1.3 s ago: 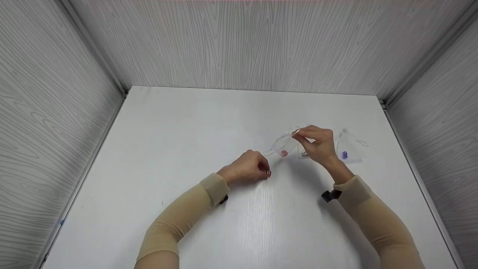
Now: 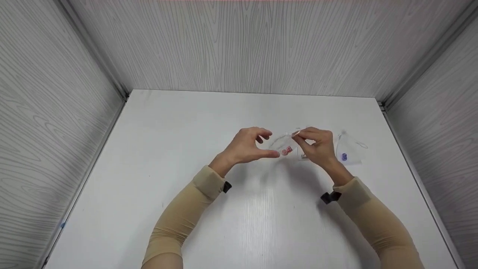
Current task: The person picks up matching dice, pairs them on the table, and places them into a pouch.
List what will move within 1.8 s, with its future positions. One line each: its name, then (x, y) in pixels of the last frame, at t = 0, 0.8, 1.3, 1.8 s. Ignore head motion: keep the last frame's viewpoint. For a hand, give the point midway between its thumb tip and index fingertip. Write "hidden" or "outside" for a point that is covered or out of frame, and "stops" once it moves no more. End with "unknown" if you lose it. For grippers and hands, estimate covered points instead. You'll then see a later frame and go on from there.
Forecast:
sheer white drawstring pouch: (286, 144) (281, 146) (273, 146) (269, 145)
red die: (289, 149) (281, 155) (269, 153) (264, 154)
left hand: (273, 142) (266, 135) (263, 132) (256, 129)
right hand: (290, 133) (287, 135) (277, 135) (283, 134)

